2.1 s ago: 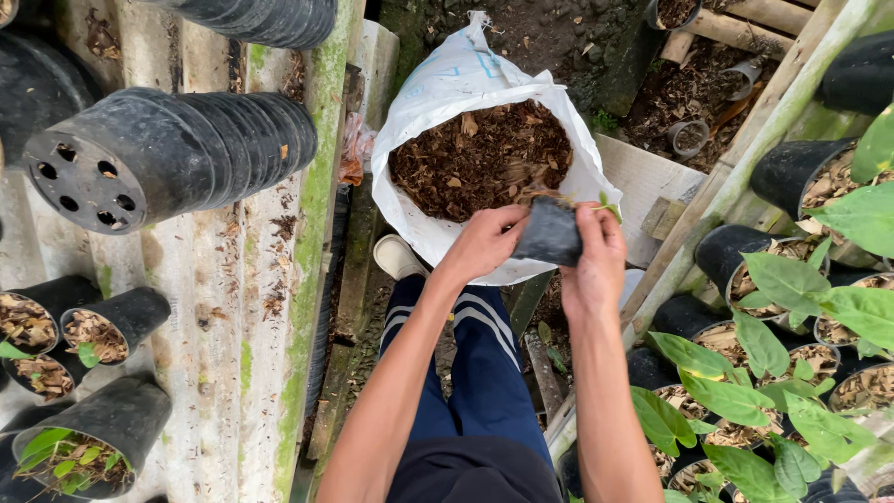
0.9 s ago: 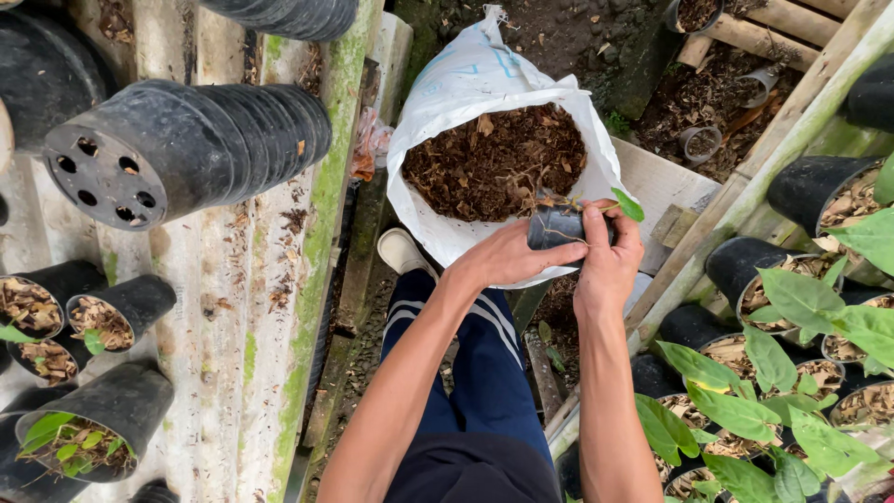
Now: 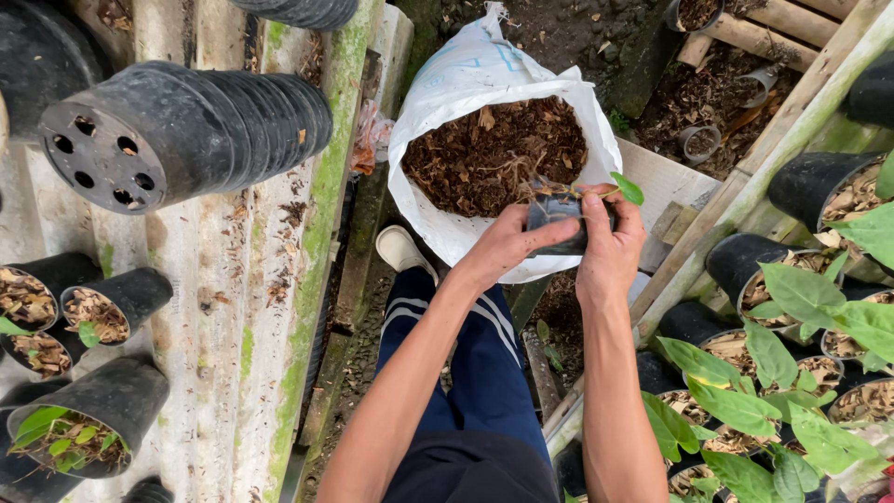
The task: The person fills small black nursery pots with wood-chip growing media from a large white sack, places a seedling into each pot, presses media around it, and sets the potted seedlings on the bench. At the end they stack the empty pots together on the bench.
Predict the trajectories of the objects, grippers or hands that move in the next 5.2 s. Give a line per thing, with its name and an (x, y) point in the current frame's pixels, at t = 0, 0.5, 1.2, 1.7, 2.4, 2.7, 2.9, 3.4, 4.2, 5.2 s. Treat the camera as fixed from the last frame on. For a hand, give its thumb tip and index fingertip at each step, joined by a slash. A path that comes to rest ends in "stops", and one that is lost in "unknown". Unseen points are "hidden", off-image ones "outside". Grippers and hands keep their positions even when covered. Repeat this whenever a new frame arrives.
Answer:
small black nursery pot: (556, 225) (573, 229) (549, 238) (512, 216) (505, 212) (430, 256) (342, 297) (279, 337) (184, 371) (191, 384)
seedling with one long leaf: (617, 190) (624, 206) (699, 254) (573, 244) (579, 235) (567, 224) (428, 230) (36, 416) hidden hidden
small black nursery pot: (116, 306) (116, 306) (116, 306) (116, 306) (116, 306) (116, 306) (116, 306) (116, 306) (116, 306) (173, 347)
seedling with one small round leaf: (88, 334) (88, 334) (88, 334) (88, 334) (88, 334) (88, 334) (88, 334) (88, 334) (88, 334) (146, 382)
left hand: (572, 233)/(579, 221) (580, 262)/(555, 263) (513, 256)/(518, 239) (473, 221)/(482, 203) (464, 223)/(471, 202) (374, 267)/(396, 246) (295, 323)/(307, 293) (262, 366)/(258, 347) (217, 402)/(190, 381) (165, 436)/(157, 422)
right hand: (592, 197)/(592, 194) (611, 203)/(612, 204) (691, 259)/(689, 261) (562, 262)/(568, 247) (583, 260)/(585, 246) (566, 253)/(562, 244) (424, 268)/(420, 248) (66, 450)/(54, 424) (120, 278)/(131, 248) (217, 348)/(230, 305)

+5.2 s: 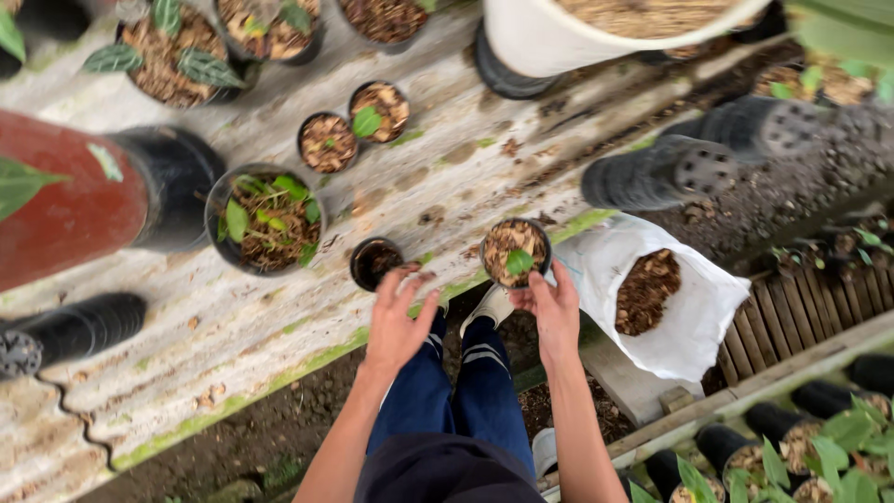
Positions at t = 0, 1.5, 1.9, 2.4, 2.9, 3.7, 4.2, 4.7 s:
small black nursery pot: (515, 253) (822, 487) (854, 492) outside outside (857, 453) (864, 444) (874, 452)
seedling with one small round leaf: (518, 261) (800, 429) (823, 376) (846, 381) outside outside outside outside
left hand: (436, 296)/(429, 282) (762, 416)/(759, 420) (778, 362)/(772, 365) (786, 374)/(791, 360) (817, 403)/(816, 393) (811, 374)/(796, 359) (876, 416)/(832, 423) (876, 430)/(820, 395)
right hand: (535, 275)/(537, 257) (811, 501)/(821, 479) outside/(863, 497) outside/(893, 496) (882, 461)/outside (872, 432)/(872, 424) (887, 437)/(874, 427) (886, 440)/(878, 434)

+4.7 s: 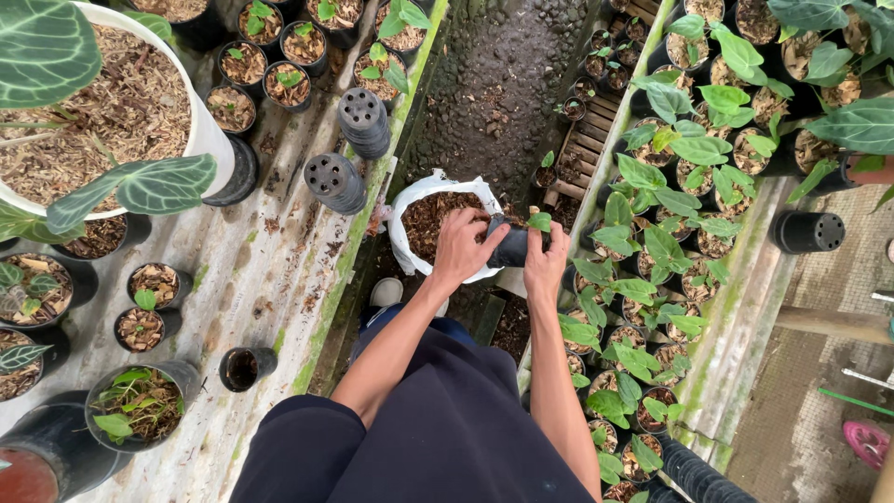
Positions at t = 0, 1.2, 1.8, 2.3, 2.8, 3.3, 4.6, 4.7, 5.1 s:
small black nursery pot: (510, 245) (525, 243) (540, 243) (527, 249) (545, 239) (518, 233) (458, 269) (429, 280) (235, 371)
seedling with one small round leaf: (538, 221) (557, 220) (576, 223) (558, 223) (582, 221) (626, 233) (544, 260) (530, 257) (421, 287)
left hand: (507, 232)/(491, 231) (538, 241)/(541, 243) (501, 230)/(497, 227) (537, 259)/(548, 240) (513, 241)/(521, 228) (494, 236)/(498, 230) (430, 274)/(436, 266) (402, 287)/(408, 277) (252, 381)/(238, 375)
right hand: (536, 226)/(540, 223) (553, 224)/(550, 221) (570, 229)/(570, 224) (553, 228)/(551, 224) (575, 224)/(576, 223) (619, 243)/(620, 238) (537, 263)/(527, 256) (522, 262)/(513, 255) (413, 294)/(408, 288)

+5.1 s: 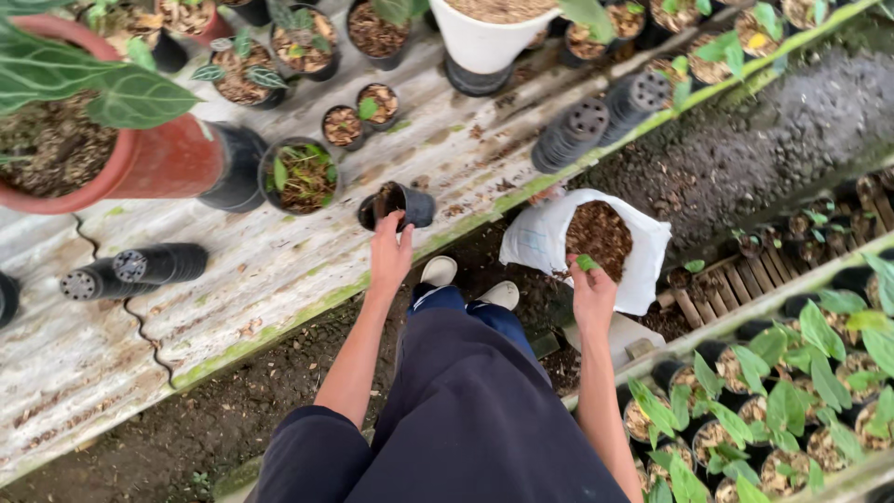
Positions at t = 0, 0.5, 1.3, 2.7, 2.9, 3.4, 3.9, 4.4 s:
small black nursery pot: (369, 214) (369, 214) (379, 212) (398, 246) (354, 257) (220, 249) (174, 239) (192, 243)
small black nursery pot: (405, 205) (360, 199) (367, 199) (352, 274) (306, 290) (158, 281) hidden hidden
seedling with one small round leaf: (585, 263) (521, 254) (491, 207) hidden hidden hidden hidden hidden
stack of black pots: (95, 282) (95, 282) (95, 282) (95, 282) (95, 282) (95, 282) (90, 271) (108, 264)
left hand: (409, 223)/(404, 211) (368, 216)/(378, 200) (382, 218)/(381, 207) (354, 277)/(347, 265) (298, 292)/(299, 278) (159, 315)/(151, 311) (106, 278)/(39, 281) (119, 266)/(65, 261)
right hand: (575, 262)/(571, 256) (509, 255)/(511, 248) (478, 208)/(479, 203) (386, 284)/(378, 260) (338, 297)/(332, 277) (174, 294)/(175, 266) (125, 275)/(110, 226) (130, 283)/(133, 221)

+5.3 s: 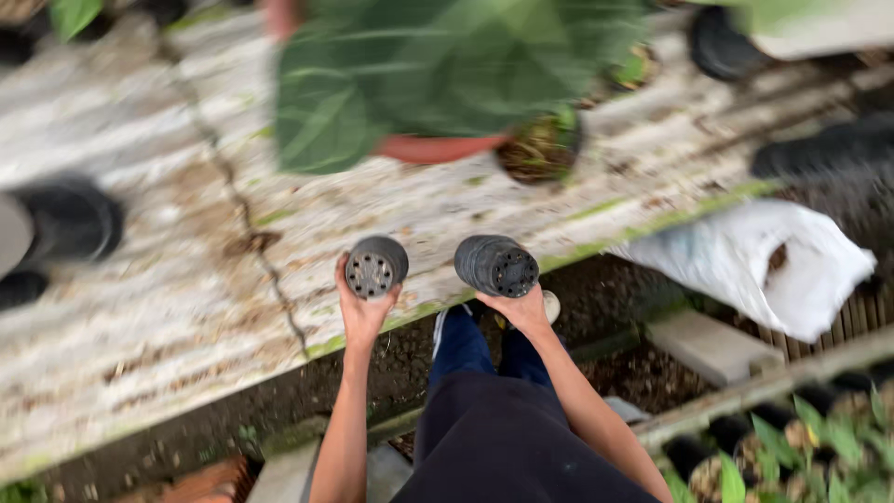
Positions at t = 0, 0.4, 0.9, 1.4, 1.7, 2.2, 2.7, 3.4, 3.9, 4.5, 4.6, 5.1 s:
small black nursery pot: (508, 270) (698, 385) outside outside outside outside outside outside outside outside stops
short stack of black pots: (481, 261) (638, 344) (716, 473) outside outside outside outside outside outside outside stops
stack of black pots: (374, 267) (542, 310) (680, 363) (700, 372) (723, 363) (753, 466) outside outside outside stops
left hand: (401, 288)/(344, 254) (551, 342)/(532, 283) (671, 393)/(696, 338) (689, 393)/(712, 362) (708, 379)/(737, 361) (734, 476)/(765, 469) outside outside outside outside outside outside
right hand: (479, 295)/(496, 265) (626, 371)/(655, 360) (715, 487)/(729, 494) outside outside outside outside outside outside outside outside outside

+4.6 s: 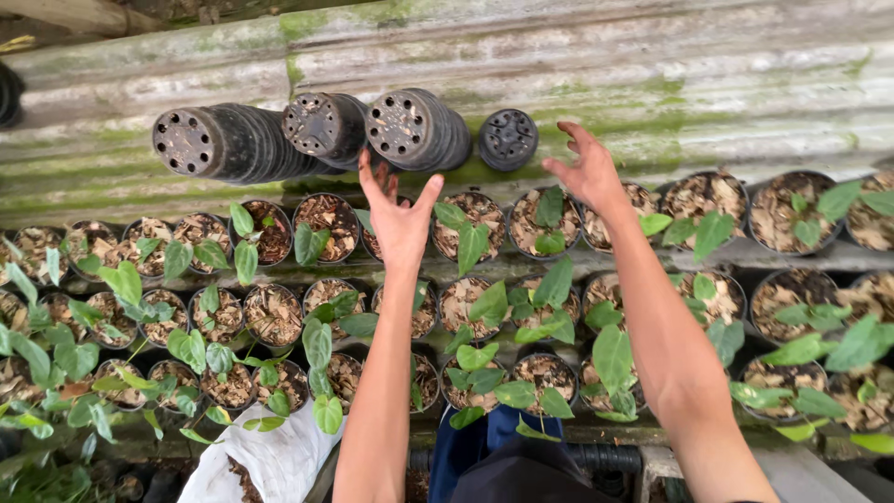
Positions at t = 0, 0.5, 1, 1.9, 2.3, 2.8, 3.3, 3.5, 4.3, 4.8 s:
left hand: (439, 181)/(363, 153) (468, 397)/(469, 383) (372, 472)/(375, 462) (623, 471)/(615, 453) (746, 496)/(739, 476) outside outside outside outside outside
right hand: (541, 162)/(560, 116) (618, 413)/(623, 402) outside outside outside outside outside outside outside outside

